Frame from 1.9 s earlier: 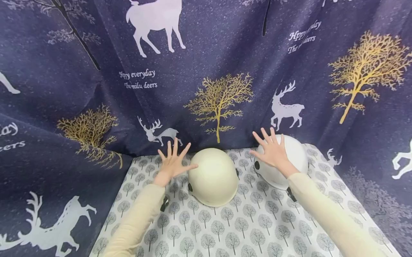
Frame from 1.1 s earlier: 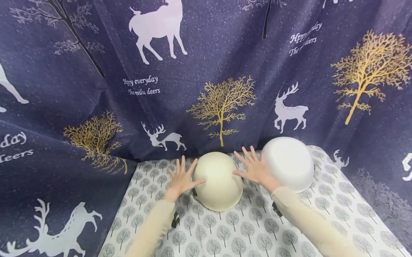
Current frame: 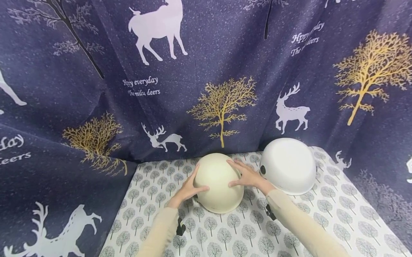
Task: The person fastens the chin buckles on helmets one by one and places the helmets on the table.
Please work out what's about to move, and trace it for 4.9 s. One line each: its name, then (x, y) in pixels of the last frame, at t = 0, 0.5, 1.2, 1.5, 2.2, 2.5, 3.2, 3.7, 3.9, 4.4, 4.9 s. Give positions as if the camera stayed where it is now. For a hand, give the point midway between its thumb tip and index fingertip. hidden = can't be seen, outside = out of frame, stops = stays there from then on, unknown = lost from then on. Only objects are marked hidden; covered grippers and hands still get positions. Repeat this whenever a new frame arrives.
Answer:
cream helmet with chin strap: (219, 183) (218, 183) (218, 183) (217, 180) (211, 176) (208, 176) (209, 174) (212, 173) (212, 173) (214, 172) (216, 172)
left hand: (202, 176) (201, 176) (201, 174) (202, 170) (199, 162) (198, 161) (201, 159) (204, 158) (204, 158) (206, 157) (209, 156)
right hand: (227, 173) (228, 172) (226, 173) (226, 170) (224, 168) (220, 169) (223, 166) (226, 165) (228, 165) (230, 164) (229, 161)

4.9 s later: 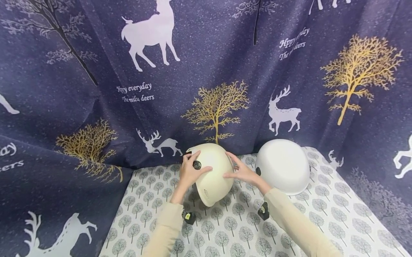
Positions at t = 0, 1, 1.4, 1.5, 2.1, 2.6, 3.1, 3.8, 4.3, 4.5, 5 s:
right hand: (224, 163) (226, 163) (226, 163) (225, 163) (224, 164) (223, 162) (217, 160) (216, 164) (215, 165) (213, 167) (211, 170)

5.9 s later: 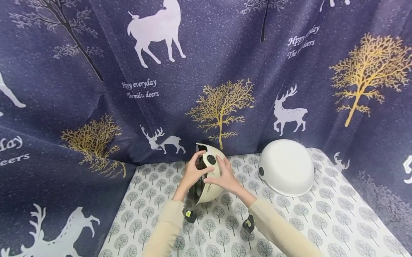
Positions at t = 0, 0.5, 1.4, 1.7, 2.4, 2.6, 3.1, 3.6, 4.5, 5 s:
left hand: (208, 160) (210, 159) (203, 162) (204, 171) (210, 183) (211, 183) (211, 185) (211, 187) (217, 189) (208, 183)
right hand: (210, 167) (211, 167) (216, 164) (218, 163) (220, 163) (221, 163) (223, 165) (224, 168) (227, 164) (229, 166)

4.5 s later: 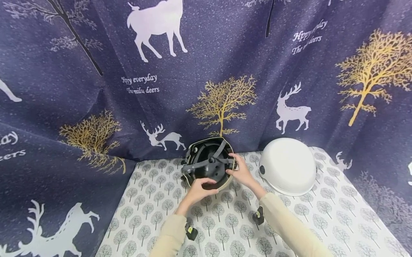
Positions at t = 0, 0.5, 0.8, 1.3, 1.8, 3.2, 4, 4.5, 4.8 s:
left hand: (217, 188) (209, 181) (198, 173) (189, 167) (185, 168) (188, 169) (190, 170) stops
right hand: (228, 162) (230, 165) (230, 165) (232, 166) (233, 167) (232, 160) (204, 163) (194, 167) (193, 170)

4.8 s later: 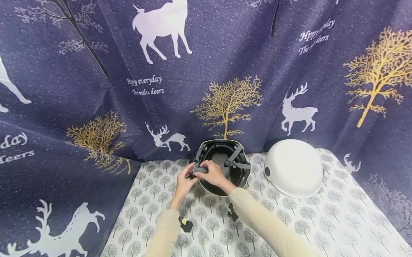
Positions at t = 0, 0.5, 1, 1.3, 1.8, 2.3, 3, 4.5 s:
left hand: (196, 170) (197, 168) (195, 169) (193, 169) (188, 165) (187, 163) (190, 159) (191, 155)
right hand: (197, 171) (202, 170) (209, 170) (211, 170) (211, 169) (211, 170) (212, 169) (215, 160)

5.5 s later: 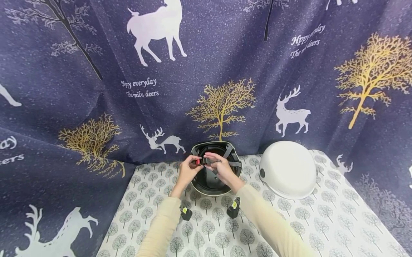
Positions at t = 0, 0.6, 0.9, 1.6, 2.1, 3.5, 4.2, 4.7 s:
left hand: (201, 163) (200, 163) (201, 163) (201, 163) (200, 162) (207, 166) (204, 166) (194, 168)
right hand: (207, 160) (207, 160) (207, 160) (206, 165) (205, 165) (209, 164) (210, 165) (216, 163)

